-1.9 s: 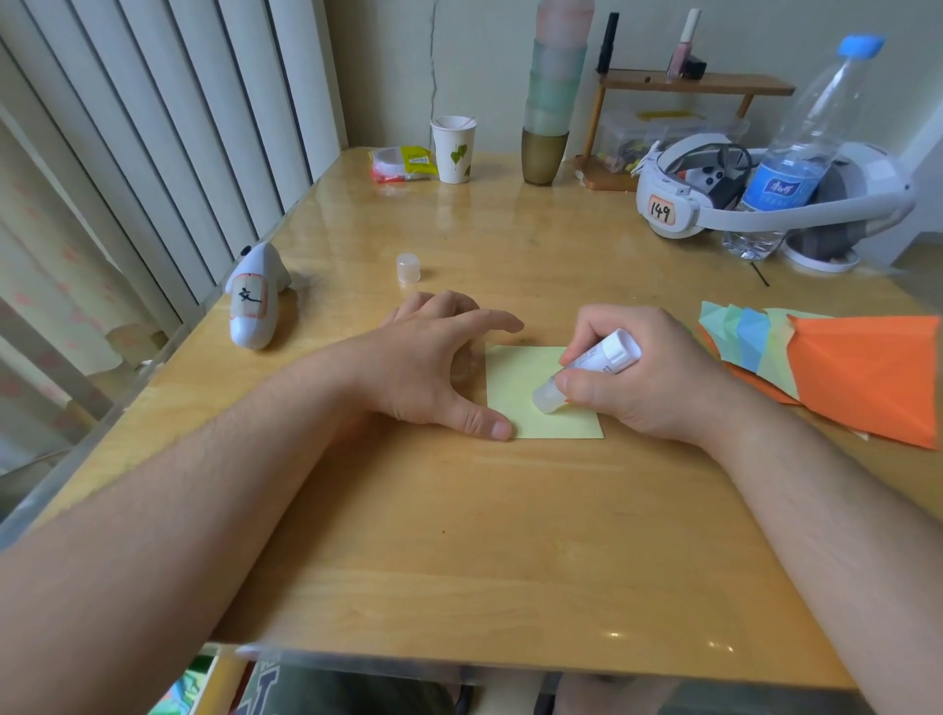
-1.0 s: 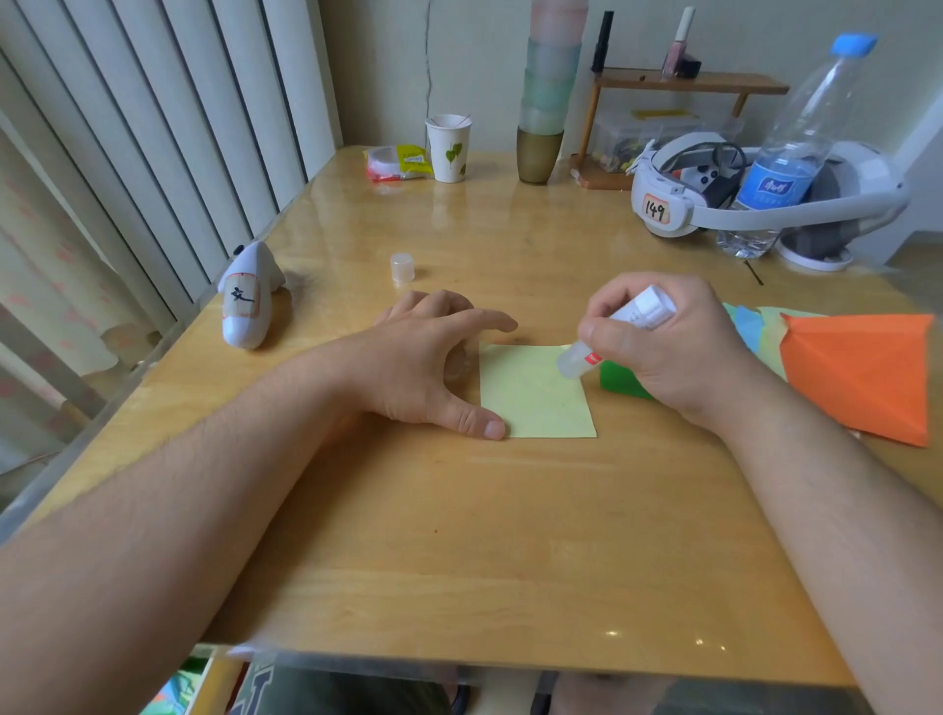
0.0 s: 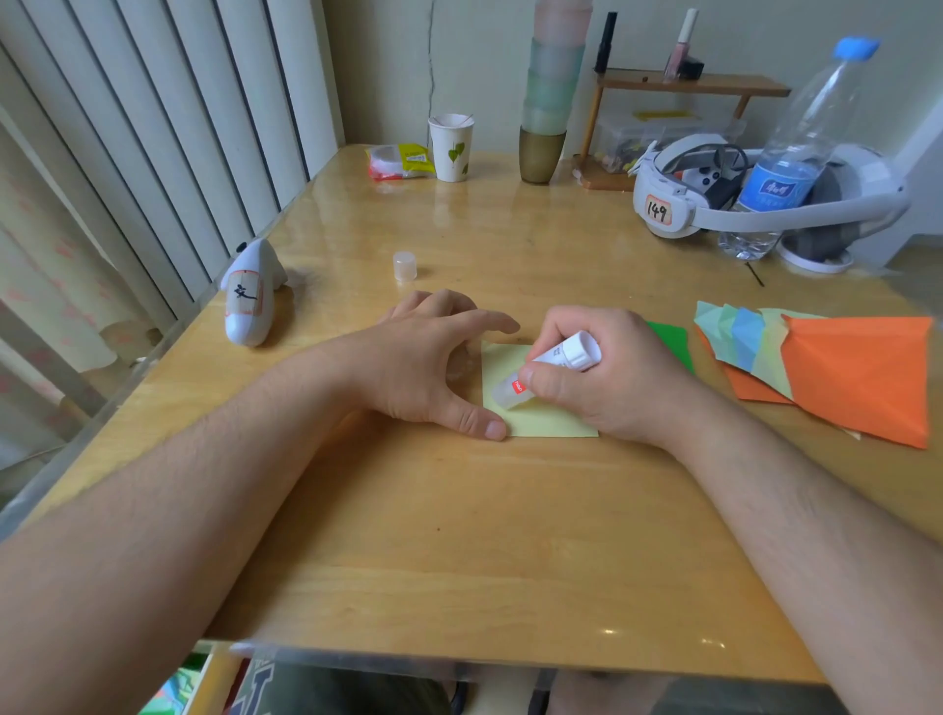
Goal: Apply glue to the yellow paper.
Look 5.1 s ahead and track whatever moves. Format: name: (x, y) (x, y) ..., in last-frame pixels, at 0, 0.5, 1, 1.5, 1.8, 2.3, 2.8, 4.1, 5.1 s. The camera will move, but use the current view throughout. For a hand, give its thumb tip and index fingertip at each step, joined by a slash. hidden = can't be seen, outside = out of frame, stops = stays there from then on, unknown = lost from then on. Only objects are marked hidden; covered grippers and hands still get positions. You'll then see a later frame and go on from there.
white glue stick: (548, 369) (616, 360) (612, 333) (544, 370) (550, 372) (611, 369) (639, 339) (613, 369) (542, 380)
left hand: (505, 434)/(520, 324) (504, 435)/(521, 325) (503, 436)/(522, 324) (502, 439)/(520, 323) (501, 439)/(521, 326) (501, 438)/(521, 332) (500, 439)/(520, 327) (489, 385)/(503, 306) (493, 382)/(506, 302)
right hand: (523, 376)/(539, 374) (596, 365)/(604, 362) (592, 329)/(604, 338) (520, 371)/(530, 371) (526, 378)/(542, 374) (589, 379)/(601, 373) (616, 346)/(624, 348) (590, 381)/(602, 376) (515, 384)/(530, 377)

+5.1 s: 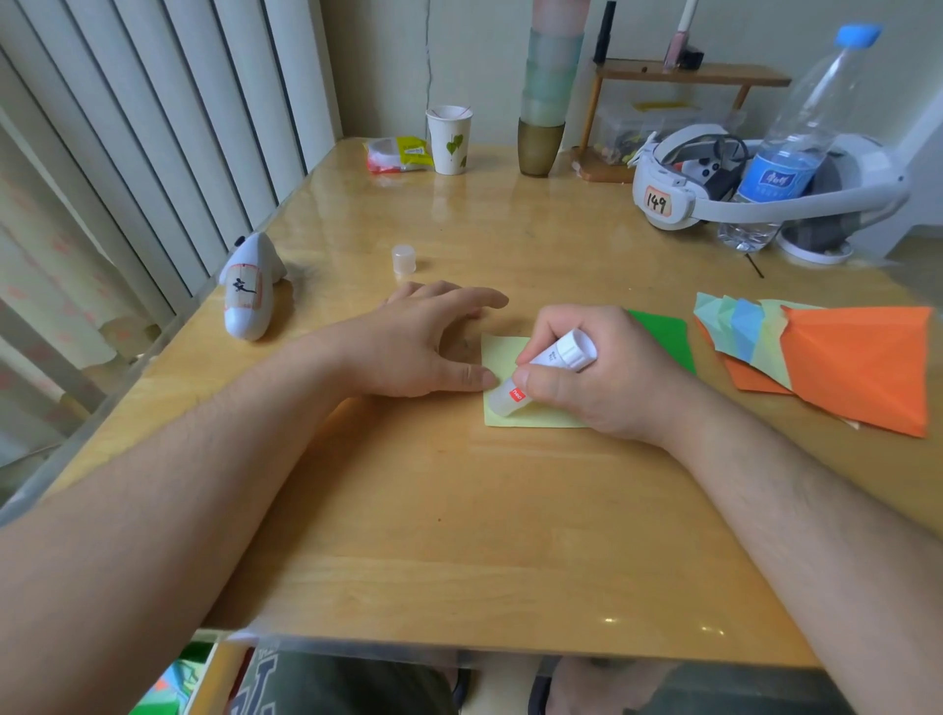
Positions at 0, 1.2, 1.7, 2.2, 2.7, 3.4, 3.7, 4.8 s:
white glue stick: (542, 372) (598, 344) (542, 375) (597, 369) (627, 359) (544, 378) (586, 375) (532, 299)
left hand: (493, 374)/(506, 294) (492, 377)/(505, 298) (495, 388)/(506, 301) (496, 389)/(506, 302) (497, 389)/(508, 301) (494, 395)/(508, 302) (494, 395)/(508, 301) (493, 396)/(475, 304)
right hand: (516, 376)/(530, 368) (568, 348)/(588, 351) (514, 382)/(527, 373) (574, 381)/(589, 376) (604, 368)/(624, 364) (517, 390)/(532, 384) (564, 390)/(578, 382) (495, 299)/(517, 309)

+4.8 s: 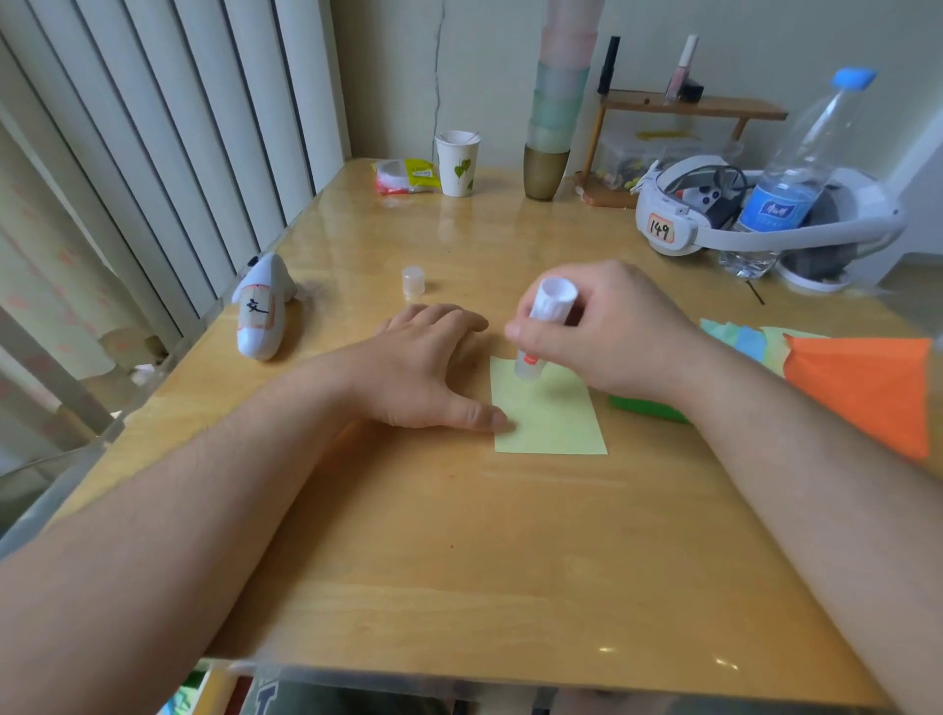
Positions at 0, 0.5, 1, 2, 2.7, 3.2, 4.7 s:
white glue stick: (544, 326) (515, 354) (512, 325) (525, 367) (553, 366) (533, 398) (534, 389)
left hand: (504, 420)/(484, 327) (503, 431)/(491, 327) (504, 428)/(489, 322) (484, 358)/(498, 323) (498, 395)/(500, 316) (499, 401)/(502, 319) (477, 363)/(496, 313)
right hand: (507, 326)/(528, 335) (487, 351)/(516, 357) (487, 314)/(513, 323) (498, 362)/(522, 375) (528, 352)/(544, 365) (505, 397)/(522, 402) (504, 378)/(525, 387)

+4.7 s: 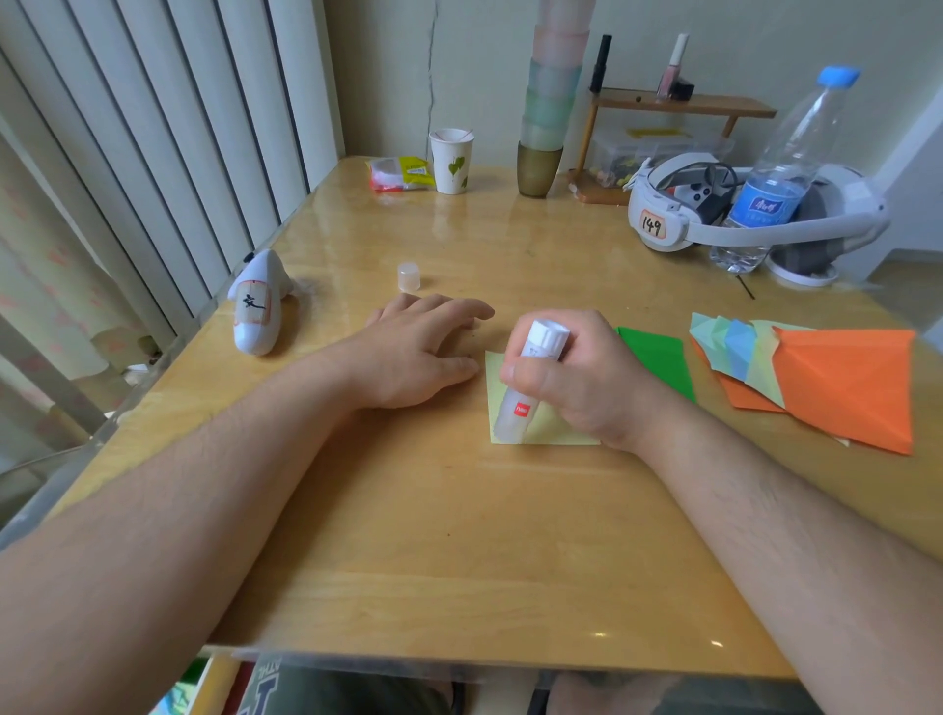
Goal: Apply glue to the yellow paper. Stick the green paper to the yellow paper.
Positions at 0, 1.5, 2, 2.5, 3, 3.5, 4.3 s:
white glue stick: (529, 380) (410, 269) (410, 276) (419, 272) stops
green paper square: (657, 358) (657, 358) (657, 358) (657, 358) (651, 366) (586, 334) (569, 285)
left hand: (472, 357)/(491, 308) (422, 262)/(412, 264) (435, 292)/(408, 249) (531, 340)/(548, 310) (524, 333)/(539, 308) (549, 326)/(513, 292) (511, 301)/(503, 241)
right hand: (499, 369)/(520, 379) (519, 331)/(512, 321) (519, 336)/(513, 328) (646, 326)/(595, 319) (611, 314)/(599, 326) (557, 268)/(533, 270) (564, 306)/(559, 282)

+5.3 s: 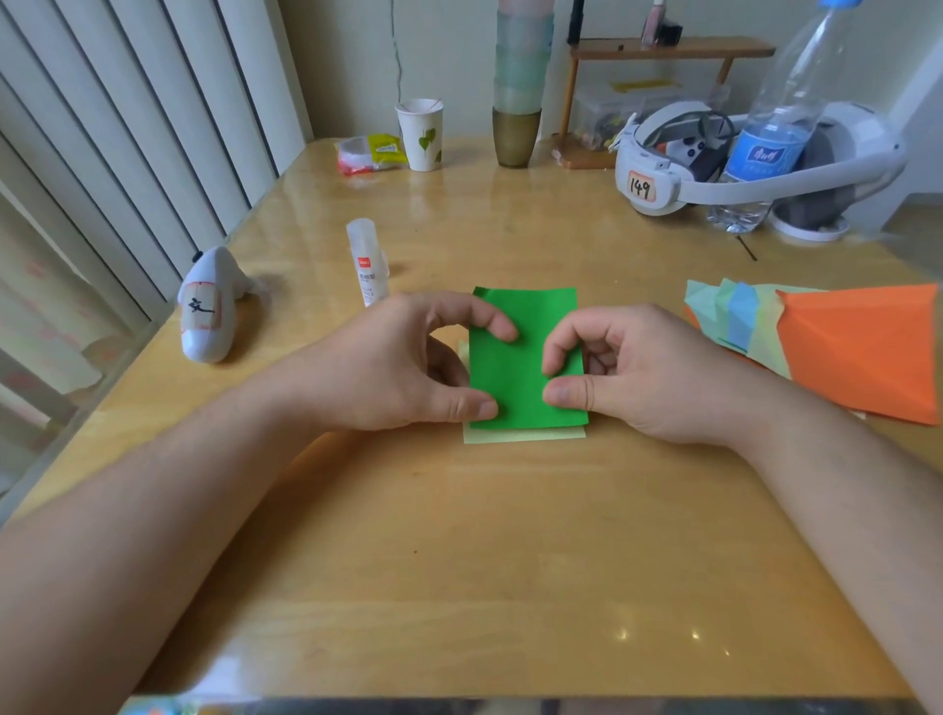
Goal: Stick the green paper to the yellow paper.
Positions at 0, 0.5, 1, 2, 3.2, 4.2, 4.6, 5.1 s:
green paper square: (526, 360) (514, 375) (515, 390) (513, 389) stops
left hand: (489, 410)/(507, 341) (490, 412)/(502, 354) (487, 418)/(499, 357) (492, 430)/(509, 362) (514, 434)/(528, 333) (494, 433)/(499, 342) (503, 422)/(494, 380) (500, 424)/(491, 376)
right hand: (539, 394)/(545, 371) (539, 406)/(544, 373) (534, 425)/(540, 378) (534, 430)/(540, 383) (538, 434)/(540, 377) (549, 446)/(553, 339) (521, 422)/(540, 350) (523, 433)/(522, 369)

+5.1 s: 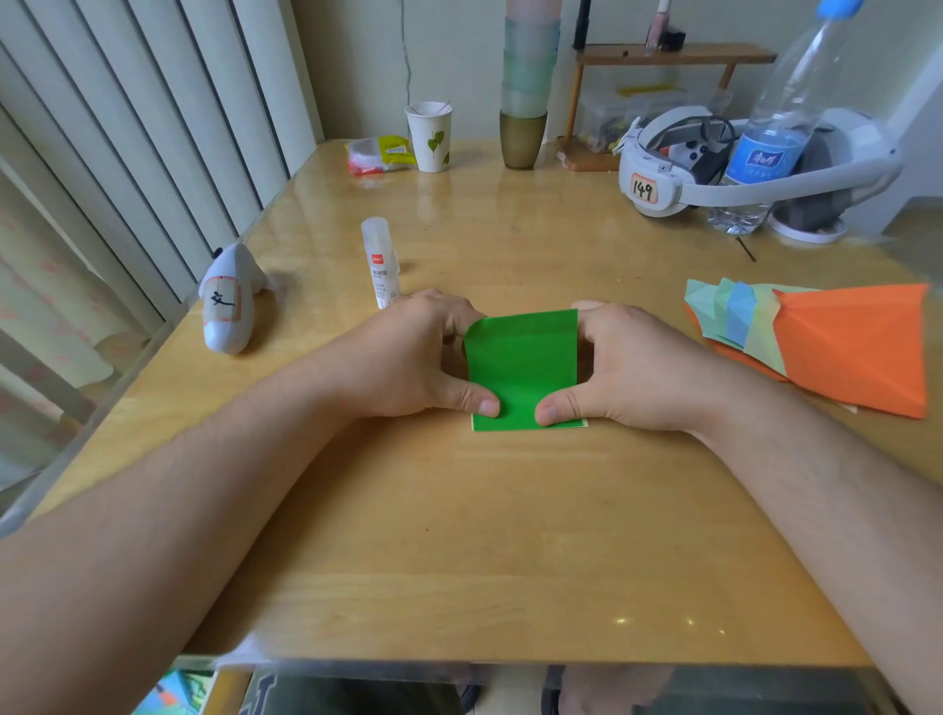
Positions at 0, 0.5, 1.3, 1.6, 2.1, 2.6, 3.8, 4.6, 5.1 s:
left hand: (507, 412)/(498, 368) (519, 405)/(500, 363) (516, 402)/(500, 361) (522, 395)/(512, 350) (515, 391)/(514, 345) (505, 377)/(504, 344) (513, 360)/(512, 339) (508, 351)/(505, 333) (502, 345)/(490, 335)
right hand: (528, 423)/(528, 362) (512, 415)/(543, 369) (526, 404)/(536, 360) (519, 400)/(533, 360) (518, 393)/(543, 368) (521, 382)/(543, 358) (507, 363)/(535, 345) (516, 347)/(546, 342) (510, 340)/(538, 335)

